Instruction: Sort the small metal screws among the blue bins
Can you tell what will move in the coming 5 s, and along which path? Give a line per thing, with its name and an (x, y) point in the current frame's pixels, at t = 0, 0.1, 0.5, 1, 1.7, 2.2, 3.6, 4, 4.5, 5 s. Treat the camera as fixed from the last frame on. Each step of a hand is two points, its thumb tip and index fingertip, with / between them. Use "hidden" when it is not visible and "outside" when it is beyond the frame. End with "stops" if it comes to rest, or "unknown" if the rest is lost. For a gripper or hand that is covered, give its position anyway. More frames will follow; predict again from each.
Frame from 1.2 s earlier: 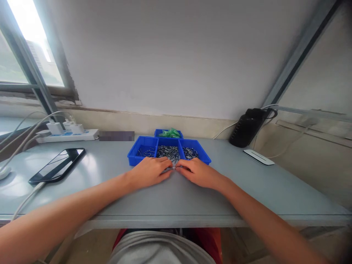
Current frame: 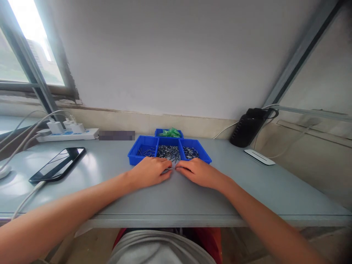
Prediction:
left hand: (171, 172)/(168, 171) (170, 171)/(166, 172) (171, 171)/(168, 170) (170, 169)/(166, 171) (170, 174)/(166, 173) (169, 170)/(163, 172) (168, 172)/(164, 176) (168, 170)/(162, 174) (165, 168)/(163, 171) (169, 169)/(163, 171)
right hand: (179, 168)/(177, 174) (179, 167)/(177, 172) (178, 169)/(178, 175) (179, 167)/(181, 172) (183, 173)/(185, 177) (181, 166)/(186, 177) (176, 173)/(176, 177) (177, 169)/(179, 176) (174, 169)/(178, 177) (177, 169)/(181, 176)

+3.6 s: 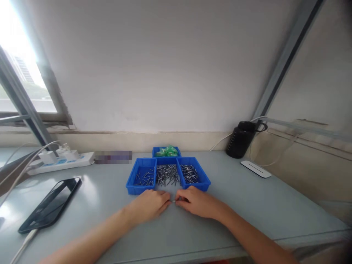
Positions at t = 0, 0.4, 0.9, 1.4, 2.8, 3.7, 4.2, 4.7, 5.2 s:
left hand: (170, 202)/(166, 205) (169, 199)/(163, 202) (166, 197)/(164, 200) (171, 198)/(165, 199) (170, 198)/(164, 199) (173, 209)/(167, 211) (167, 203)/(165, 203) (165, 203)/(165, 201) (169, 204)/(166, 206)
right hand: (178, 202)/(178, 205) (179, 198)/(182, 204) (176, 198)/(180, 204) (179, 198)/(184, 204) (188, 191)/(178, 188) (178, 201)/(175, 200) (178, 199)/(176, 202) (174, 202)/(176, 203) (177, 200)/(179, 202)

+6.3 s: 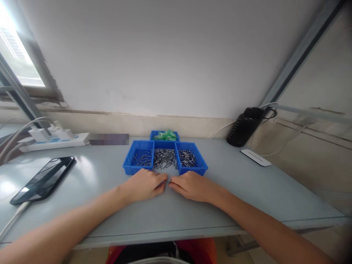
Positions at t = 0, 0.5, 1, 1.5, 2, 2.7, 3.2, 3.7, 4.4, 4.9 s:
left hand: (163, 184)/(162, 184) (166, 186)/(167, 185) (164, 186)/(162, 187) (167, 186)/(169, 186) (167, 185)/(168, 185) (169, 185)/(167, 185) (166, 183)/(161, 186) (167, 184)/(164, 184) (167, 183)/(165, 184) (169, 184)/(167, 184)

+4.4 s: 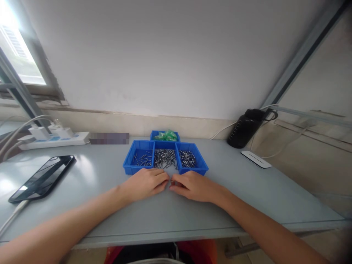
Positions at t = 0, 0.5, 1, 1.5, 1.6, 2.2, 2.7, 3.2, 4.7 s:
left hand: (167, 183)/(165, 184) (169, 185)/(168, 185) (165, 184)/(164, 186) (165, 187)/(164, 189) (165, 184)/(165, 184) (170, 187)/(171, 185) (169, 185)/(170, 183) (166, 189)/(162, 191) (150, 154)/(147, 156)
right hand: (173, 188)/(176, 189) (175, 185)/(177, 189) (175, 187)/(178, 191) (176, 184)/(178, 188) (176, 184)/(177, 187) (174, 185)/(176, 189) (175, 186)/(175, 191) (174, 185)/(179, 190) (167, 186)/(167, 170)

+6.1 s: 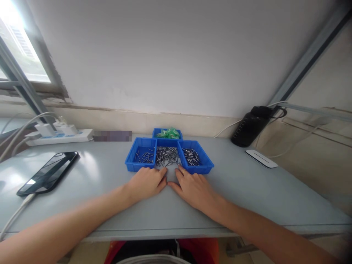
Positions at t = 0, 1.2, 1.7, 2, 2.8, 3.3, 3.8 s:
left hand: (165, 178)/(164, 175) (165, 178)/(166, 175) (165, 178)/(169, 170) (165, 178)/(166, 175) stops
right hand: (171, 183)/(175, 172) (173, 182)/(174, 180) (173, 183)/(176, 185) (176, 181)/(176, 180) (175, 184)/(168, 176) stops

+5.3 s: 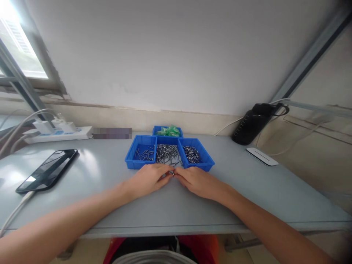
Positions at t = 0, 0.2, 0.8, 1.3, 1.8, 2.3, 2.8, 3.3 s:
left hand: (171, 176)/(174, 173) (171, 175)/(170, 176) (172, 178)/(171, 178) (171, 179)/(173, 178) (169, 179)/(170, 180) (170, 179)/(170, 178) (168, 175)/(166, 177) (167, 177)/(163, 178)
right hand: (178, 176)/(179, 180) (179, 175)/(181, 179) (179, 174)/(177, 175) (178, 177)/(180, 180) (186, 158)/(187, 157) (184, 158)/(184, 157) (179, 177)/(177, 173) (179, 174)/(182, 177)

